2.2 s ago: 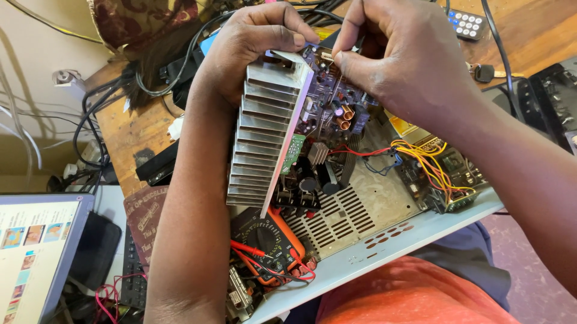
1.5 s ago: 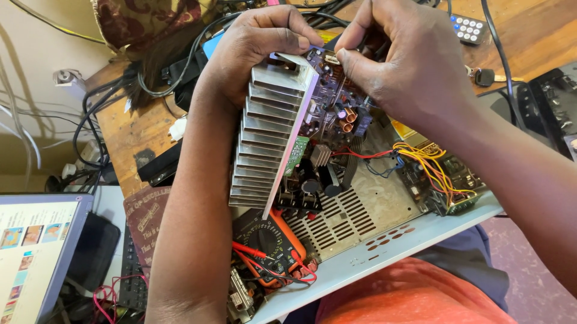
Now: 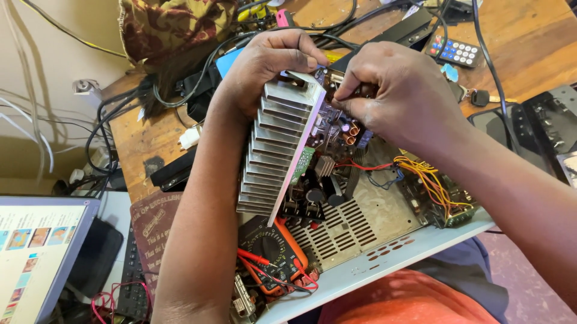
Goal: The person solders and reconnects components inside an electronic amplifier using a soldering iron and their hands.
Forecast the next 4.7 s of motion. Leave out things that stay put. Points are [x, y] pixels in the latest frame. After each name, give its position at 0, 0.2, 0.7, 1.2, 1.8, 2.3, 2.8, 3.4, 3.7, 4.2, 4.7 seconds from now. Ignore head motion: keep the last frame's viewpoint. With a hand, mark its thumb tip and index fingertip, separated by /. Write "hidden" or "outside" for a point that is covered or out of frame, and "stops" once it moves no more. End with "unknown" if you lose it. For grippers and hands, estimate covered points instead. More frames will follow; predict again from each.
right hand: [351, 104]/[345, 102] [347, 103]/[339, 99] [346, 84]/[351, 82] [344, 76]/[343, 79] [341, 73]/[342, 79] [348, 67]/[352, 79] [349, 67]/[353, 78] [350, 69]/[352, 84] [351, 68]/[354, 78] [354, 59]/[357, 72] [355, 64]/[358, 75]

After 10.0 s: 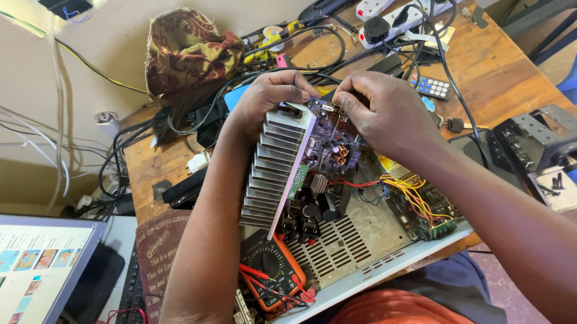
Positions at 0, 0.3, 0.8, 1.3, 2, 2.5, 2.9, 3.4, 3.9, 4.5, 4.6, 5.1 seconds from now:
circuit board with finned aluminium heatsink: [299, 167] [301, 167] [302, 169] [296, 166] [294, 159] [294, 152] stops
left hand: [309, 99]/[316, 96] [309, 98]/[316, 95] [310, 99]/[317, 96] [307, 97]/[313, 91] [299, 86]/[307, 93] [310, 173]/[316, 171] [319, 233]/[312, 242] [175, 224]/[179, 224] [193, 223]/[193, 224] [199, 223]/[196, 220] stops
right hand: [340, 96]/[342, 107] [337, 99]/[340, 109] [344, 87]/[348, 100] [352, 97]/[350, 110] [357, 189]/[346, 178] [342, 197]/[350, 171] [335, 236]/[316, 200] [331, 222]/[316, 211] stops

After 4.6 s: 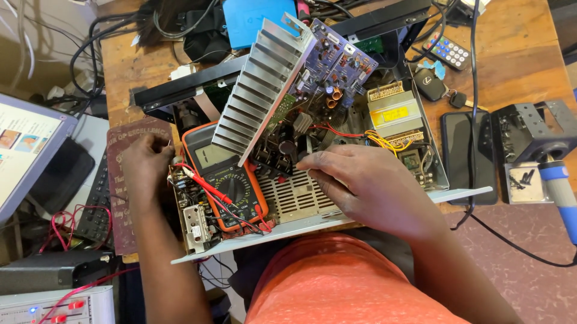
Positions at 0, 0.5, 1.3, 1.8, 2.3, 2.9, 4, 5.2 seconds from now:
circuit board with finned aluminium heatsink: [290, 95] [290, 95] [290, 95] [289, 95] [301, 120] [337, 173] [409, 110] [427, 109]
left hand: [172, 150]/[169, 145] [171, 150]/[169, 146] [170, 147]/[169, 145] [247, 128]/[226, 74] [260, 168]/[250, 123] [262, 125]/[277, 96] [295, 96]/[301, 98] [304, 105]/[310, 102]
right hand: [313, 180]/[301, 168] [315, 179]/[300, 167] [314, 179]/[301, 167] [313, 174]/[301, 165] [384, 107]/[391, 75] [396, 152]/[394, 112] [472, 42]/[476, 36] [475, 66]/[477, 38]

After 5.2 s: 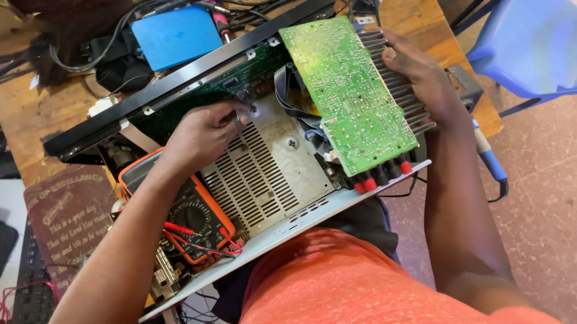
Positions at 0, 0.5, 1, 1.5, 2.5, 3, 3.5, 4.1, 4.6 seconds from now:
circuit board with finned aluminium heatsink: [359, 97] [350, 104] [346, 98] stops
blue and grey soldering iron: [482, 147] [482, 147] [486, 137] [512, 141] [476, 98] [511, 100] [418, 118] [236, 152] [229, 162]
left hand: [246, 118]/[252, 113] [236, 117]/[246, 107] [239, 118]/[247, 105] [238, 121]/[247, 108] [246, 123]/[254, 114] [250, 128]/[256, 120] [222, 118]/[227, 106] [222, 113]/[228, 121] [223, 107]/[227, 110]
right hand: [386, 54]/[382, 29] [387, 48]/[380, 20] [477, 147]/[487, 131] [519, 155]/[510, 128] [462, 106]/[471, 79] [519, 111]/[502, 87] unknown

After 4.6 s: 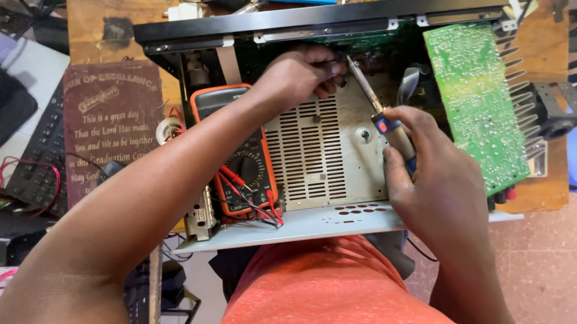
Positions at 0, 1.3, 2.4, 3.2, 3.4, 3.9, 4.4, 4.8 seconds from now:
left hand: [340, 65]/[342, 70] [353, 70]/[352, 76] [349, 74]/[346, 79] [346, 73]/[346, 82] [346, 73]/[346, 82] [344, 74]/[342, 83] [345, 75]/[348, 84] [345, 75]/[350, 85]
right hand: [392, 153]/[387, 115] [395, 142]/[392, 111] [392, 145]/[388, 113] [395, 149]/[388, 115] [395, 148]/[388, 116] [397, 147]/[396, 116] [392, 146]/[392, 118] [392, 147]/[391, 120]

